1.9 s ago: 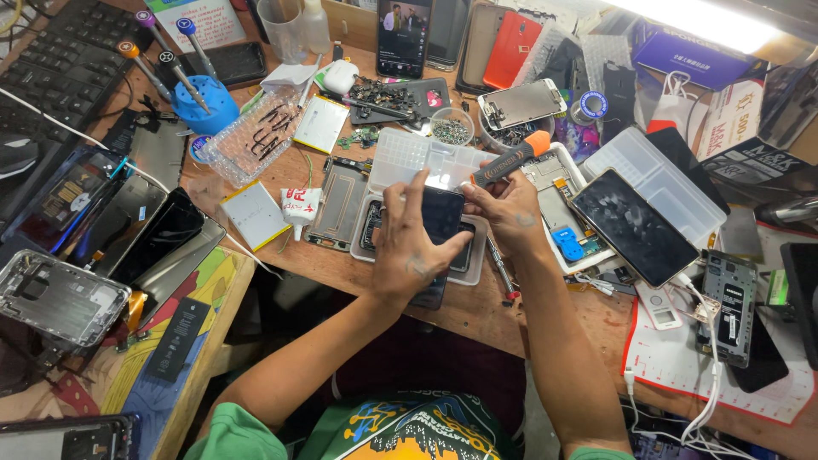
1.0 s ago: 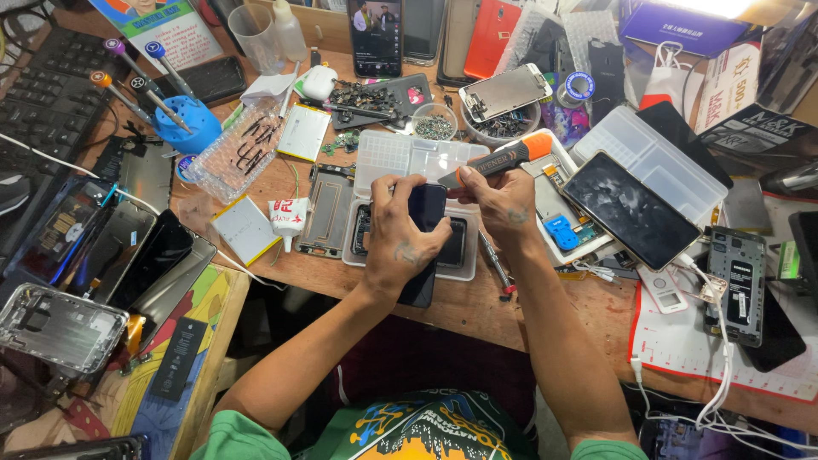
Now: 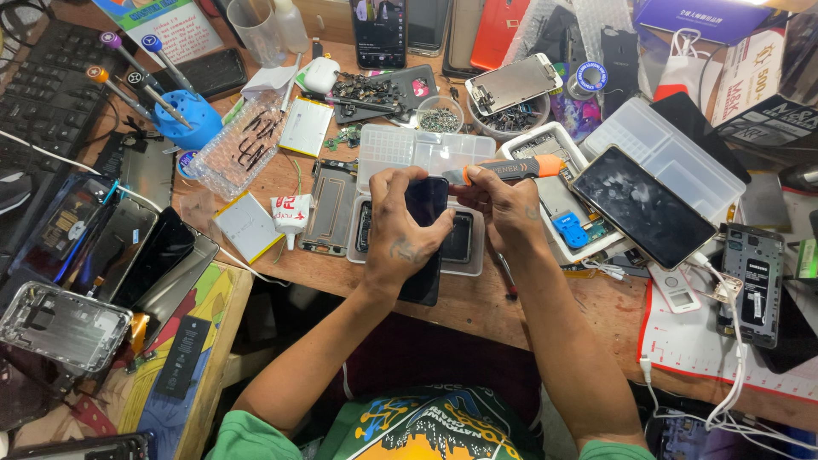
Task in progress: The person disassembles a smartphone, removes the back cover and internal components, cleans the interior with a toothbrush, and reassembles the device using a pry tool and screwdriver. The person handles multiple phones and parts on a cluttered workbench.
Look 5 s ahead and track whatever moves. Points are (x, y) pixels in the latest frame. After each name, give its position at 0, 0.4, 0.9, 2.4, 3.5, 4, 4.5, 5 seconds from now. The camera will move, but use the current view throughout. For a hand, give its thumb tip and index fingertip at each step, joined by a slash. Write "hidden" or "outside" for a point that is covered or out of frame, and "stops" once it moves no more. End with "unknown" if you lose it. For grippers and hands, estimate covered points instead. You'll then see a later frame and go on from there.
black smartphone screen panel: (423, 236) (422, 235) (424, 227) (427, 222) stops
black and orange pry tool: (507, 170) (510, 173) (510, 182) (522, 169) (520, 189) (519, 180) stops
left hand: (453, 214)/(423, 173) (455, 210)/(421, 174) (454, 198)/(415, 162) (458, 197)/(425, 156) (454, 198)/(417, 160) (461, 200)/(419, 156) (455, 202)/(423, 161) (452, 193)/(397, 150)
right hand: (476, 170)/(473, 171) (471, 170)/(473, 170) (468, 171)/(481, 169) (483, 171)/(487, 165) (469, 184)/(482, 183) stops

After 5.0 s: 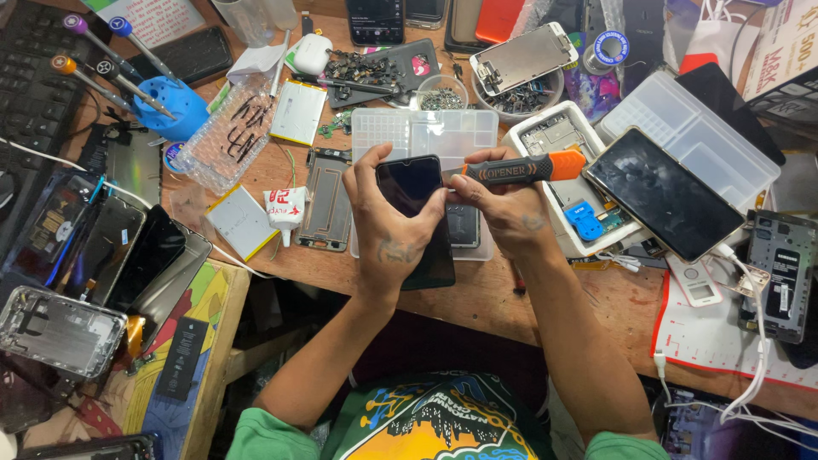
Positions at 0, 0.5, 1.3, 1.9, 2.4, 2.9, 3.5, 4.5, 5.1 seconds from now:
black and orange pry tool: (518, 170) (518, 163) (522, 171) (522, 187) (523, 190) (522, 187) (516, 174) (512, 189) (510, 196)
left hand: (448, 192)/(387, 148) (402, 183)/(396, 164) (454, 219)/(412, 150) (451, 204)/(404, 157) (452, 204)/(406, 161) (454, 202)/(405, 158) (436, 165)/(402, 142) stops
right hand: (460, 180)/(470, 158) (466, 171)/(473, 152) (462, 179)/(474, 162) (457, 181)/(477, 172) (456, 188)/(478, 179) (462, 195)/(477, 182) (458, 185)/(473, 172) (450, 194)/(467, 183) (446, 202)/(463, 193)

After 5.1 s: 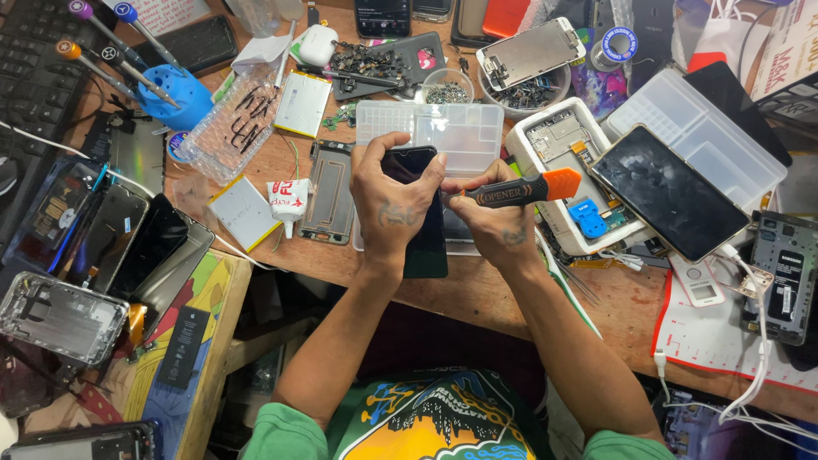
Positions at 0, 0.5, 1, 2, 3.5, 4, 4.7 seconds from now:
black and orange pry tool: (515, 192) (513, 195) (512, 199) (512, 207) (509, 226) stops
right hand: (450, 197)/(468, 188) (452, 203)/(466, 192) (455, 211)/(469, 202) (452, 216)/(466, 208) (453, 232)/(465, 228) stops

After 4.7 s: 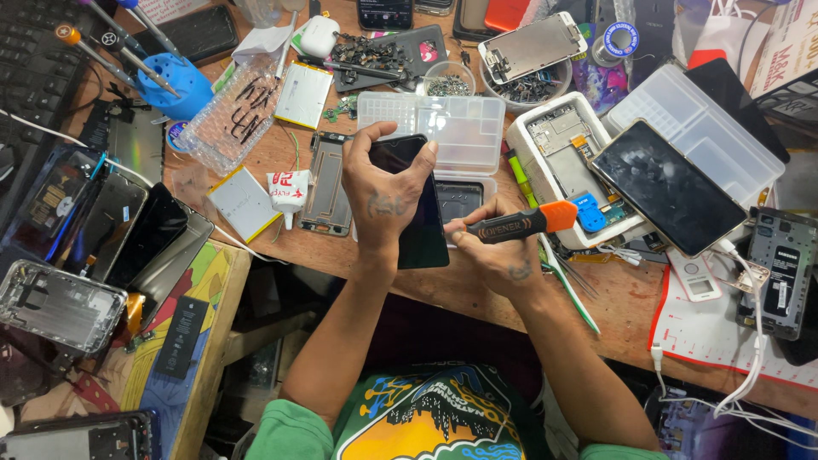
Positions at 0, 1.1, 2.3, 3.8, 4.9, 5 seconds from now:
black smartphone screen panel: (414, 203) (414, 216) (429, 226) (449, 234) stops
black and orange pry tool: (514, 225) (518, 222) (577, 216) (558, 178) (547, 176) (548, 176)
left hand: (433, 148)/(394, 132) (424, 183)/(386, 142) (467, 222)/(435, 137) (483, 254)/(476, 157) (478, 256)/(459, 175) (478, 256)/(461, 175)
right hand: (453, 233)/(466, 227) (461, 244)/(474, 228) (507, 217)/(525, 198) (498, 210)/(507, 189) (501, 214)/(499, 192) (501, 215)/(500, 193)

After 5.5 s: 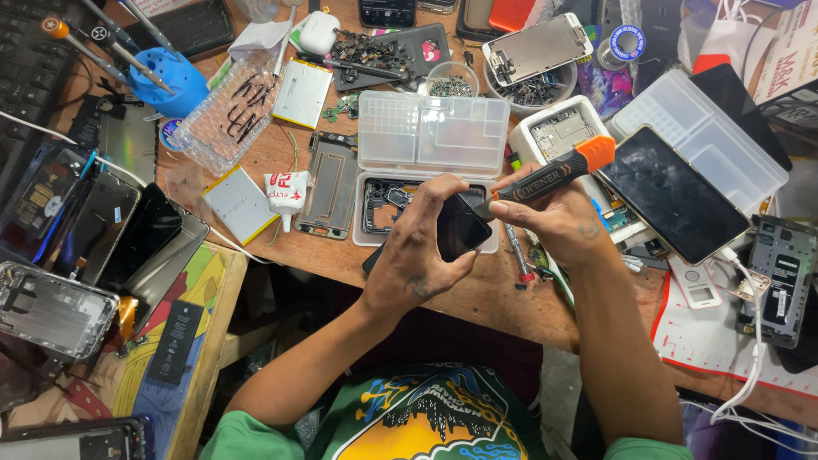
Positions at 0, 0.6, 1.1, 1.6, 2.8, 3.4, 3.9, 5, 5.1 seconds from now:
black smartphone screen panel: (442, 233) (437, 229) (435, 226) (434, 226) (433, 231) (421, 242) (410, 239) (422, 244) (423, 245)
black and orange pry tool: (550, 176) (557, 196) (544, 188) (552, 197) (544, 200) (534, 195) (538, 219) (532, 281) (532, 283)
left hand: (477, 256)/(465, 185) (472, 244)/(455, 183) (474, 242)/(466, 192) (473, 233)/(460, 190) (468, 221)/(450, 184) (464, 221)/(445, 182) (451, 220)/(419, 187) (458, 237)/(423, 217) (459, 240)/(427, 218)
right hand: (495, 211)/(497, 193) (492, 213)/(503, 197) (505, 202)/(504, 193) (498, 204)/(505, 192) (490, 202)/(497, 192) (491, 201)/(493, 190) (470, 222)/(486, 201) (458, 249)/(475, 236) (459, 251)/(477, 239)

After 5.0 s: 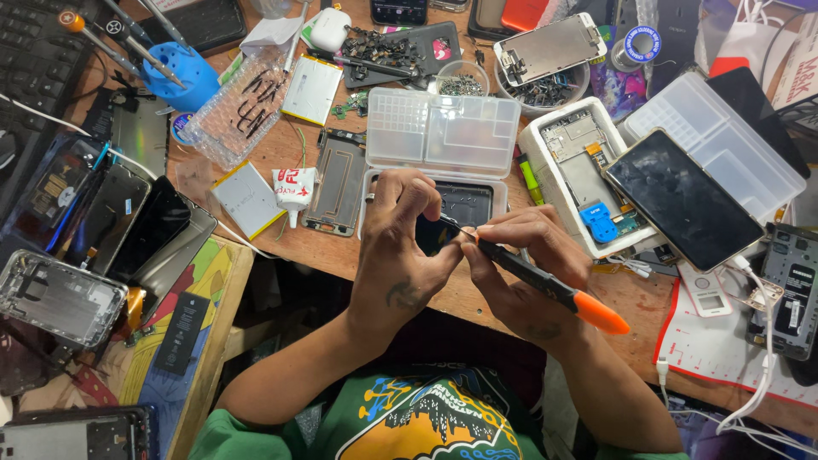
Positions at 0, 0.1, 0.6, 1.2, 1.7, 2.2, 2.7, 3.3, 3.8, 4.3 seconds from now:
black smartphone screen panel: (429, 239) (430, 240) (436, 244) (436, 259) (436, 259) (435, 254) (434, 251) (414, 235) (383, 244) (400, 234)
black and orange pry tool: (539, 279) (539, 280) (541, 260) (565, 238) (565, 227) (539, 280) (560, 239) (610, 237) (533, 241) (509, 255)
left hand: (465, 233)/(431, 212) (466, 237)/(435, 213) (468, 248)/(440, 222) (469, 263)/(436, 242) (469, 258)/(436, 242) (473, 256)/(433, 235) (468, 256)/(433, 235) (451, 224)/(412, 207) (423, 222)/(369, 219) (440, 213)/(392, 201)
right hand: (466, 245)/(484, 232) (467, 247)/(485, 235) (471, 251)/(489, 231) (484, 267)/(492, 240) (484, 259)/(494, 236) (470, 268)/(485, 250) (476, 258)/(489, 233) (525, 233)/(534, 214) (519, 266)/(555, 221) (506, 238)/(527, 209)

